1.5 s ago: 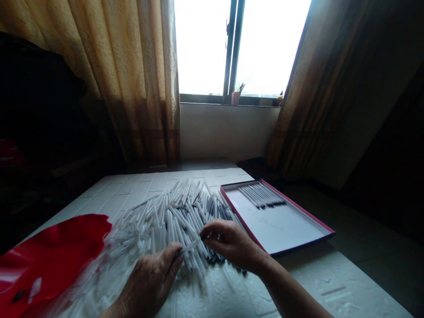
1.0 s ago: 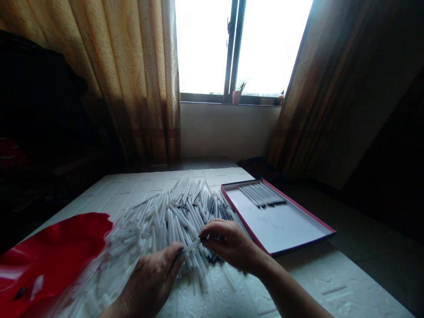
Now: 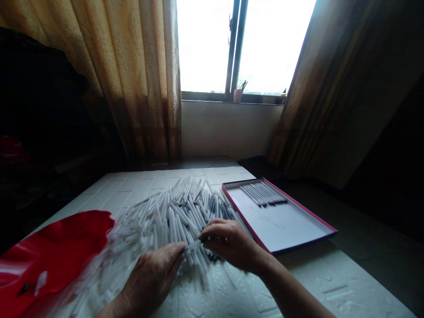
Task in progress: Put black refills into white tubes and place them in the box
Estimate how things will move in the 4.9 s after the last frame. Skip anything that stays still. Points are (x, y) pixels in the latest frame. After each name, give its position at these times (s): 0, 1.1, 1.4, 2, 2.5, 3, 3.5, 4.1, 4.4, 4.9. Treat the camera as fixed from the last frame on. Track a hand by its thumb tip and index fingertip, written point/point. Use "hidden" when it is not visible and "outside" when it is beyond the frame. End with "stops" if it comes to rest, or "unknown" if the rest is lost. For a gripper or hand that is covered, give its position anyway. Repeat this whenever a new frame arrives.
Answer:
right hand: (203, 243)/(198, 243) (202, 238)/(217, 254) (206, 242)/(203, 240) (205, 243)/(206, 246) (203, 242)/(204, 245) (207, 243)/(205, 244) (205, 240)/(209, 249) (206, 244)/(202, 243) (205, 244)/(206, 247) (205, 241)/(219, 255)

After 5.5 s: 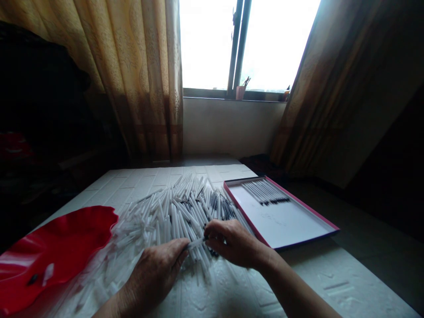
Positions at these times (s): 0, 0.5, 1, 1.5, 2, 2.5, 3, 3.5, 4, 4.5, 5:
white pen tube: (189, 245) (190, 246) (189, 245) (189, 245) (190, 244) (190, 244) (198, 231) (180, 236) (199, 216) (206, 202) (232, 209)
left hand: (189, 252)/(192, 247) (189, 251)/(192, 247) (188, 251)/(192, 247) (189, 250)/(191, 246) (189, 252)/(191, 246) (188, 252)/(191, 247) (181, 241)/(184, 236) (174, 230)/(180, 231) (165, 240)/(171, 230) (119, 277)/(120, 247) (145, 239)/(136, 220)
right hand: (208, 241)/(205, 240) (207, 241)/(208, 245) (210, 240)/(206, 240) (210, 242)/(204, 238) (209, 242)/(204, 237) (208, 241)/(206, 240) (219, 226)/(218, 228) (206, 254)/(204, 254) (206, 239)/(213, 248) (212, 226)/(217, 234) (237, 232)/(237, 240)

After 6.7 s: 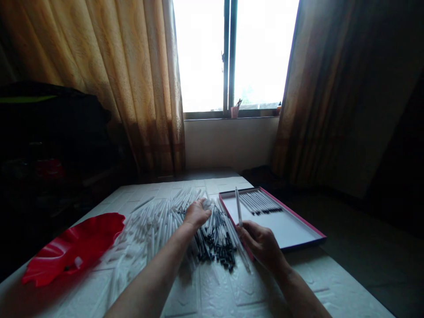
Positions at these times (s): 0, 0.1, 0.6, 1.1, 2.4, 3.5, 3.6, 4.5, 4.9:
white pen tube: (238, 208) (238, 208) (240, 207) (236, 210) (222, 251) (205, 289) (204, 290) (197, 272) (198, 275)
black refill: hidden hidden hidden (192, 208) (188, 257) hidden hidden hidden hidden
left hand: (211, 205)/(207, 201) (215, 207)/(212, 203) (224, 215)/(222, 209) (194, 213)/(193, 210) (186, 263)/(190, 258) (180, 294)/(186, 288) (181, 296)/(186, 289) (183, 260)/(178, 285) (187, 269)/(178, 296)
right hand: (238, 227)/(235, 231) (239, 227)/(235, 231) (239, 225)/(236, 229) (238, 229)/(235, 232) (240, 265)/(232, 262) (228, 292)/(221, 297) (226, 292)/(220, 295) (216, 276)/(215, 282) (216, 276)/(220, 291)

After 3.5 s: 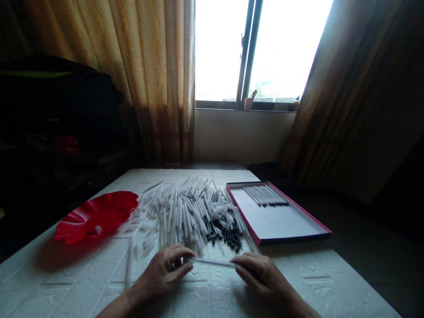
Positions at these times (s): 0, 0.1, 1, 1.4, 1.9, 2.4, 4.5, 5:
white pen tube: (215, 262) (214, 263) (207, 247) (208, 250) (209, 252) (210, 247) hidden (247, 194)
left hand: (191, 265)/(195, 260) (191, 266)/(195, 261) (196, 236)/(189, 257) (199, 244)/(188, 266) (201, 247)/(189, 265) (198, 239)/(193, 262) unknown
right hand: (235, 267)/(228, 271) (234, 267)/(226, 269) (224, 254)/(222, 259) (223, 253)/(226, 266) (225, 258)/(229, 270) (225, 254)/(220, 256) unknown

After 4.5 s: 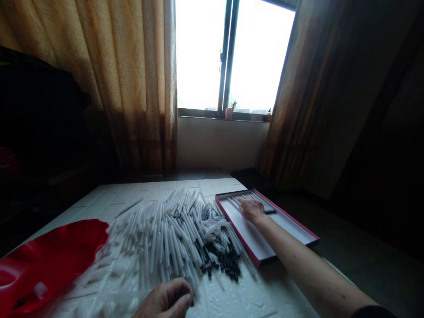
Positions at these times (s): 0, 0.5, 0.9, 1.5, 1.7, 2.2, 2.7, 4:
white pen tube: hidden hidden (198, 232) (179, 251) (180, 267) (179, 270) (175, 269) (175, 270)
black refill: hidden hidden hidden hidden hidden hidden (221, 258) (236, 250)

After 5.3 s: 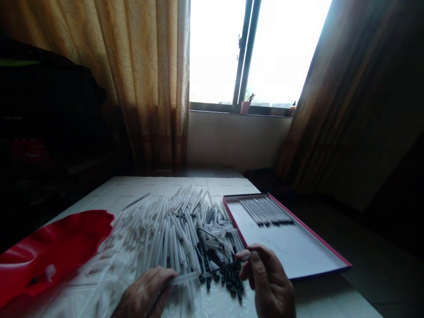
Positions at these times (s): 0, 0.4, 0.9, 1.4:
black refill: (229, 264) (247, 275) (260, 288) (257, 275)
right hand: (252, 254)/(246, 250) (272, 272)/(264, 262) (288, 285)/(276, 275) (282, 273)/(273, 262)

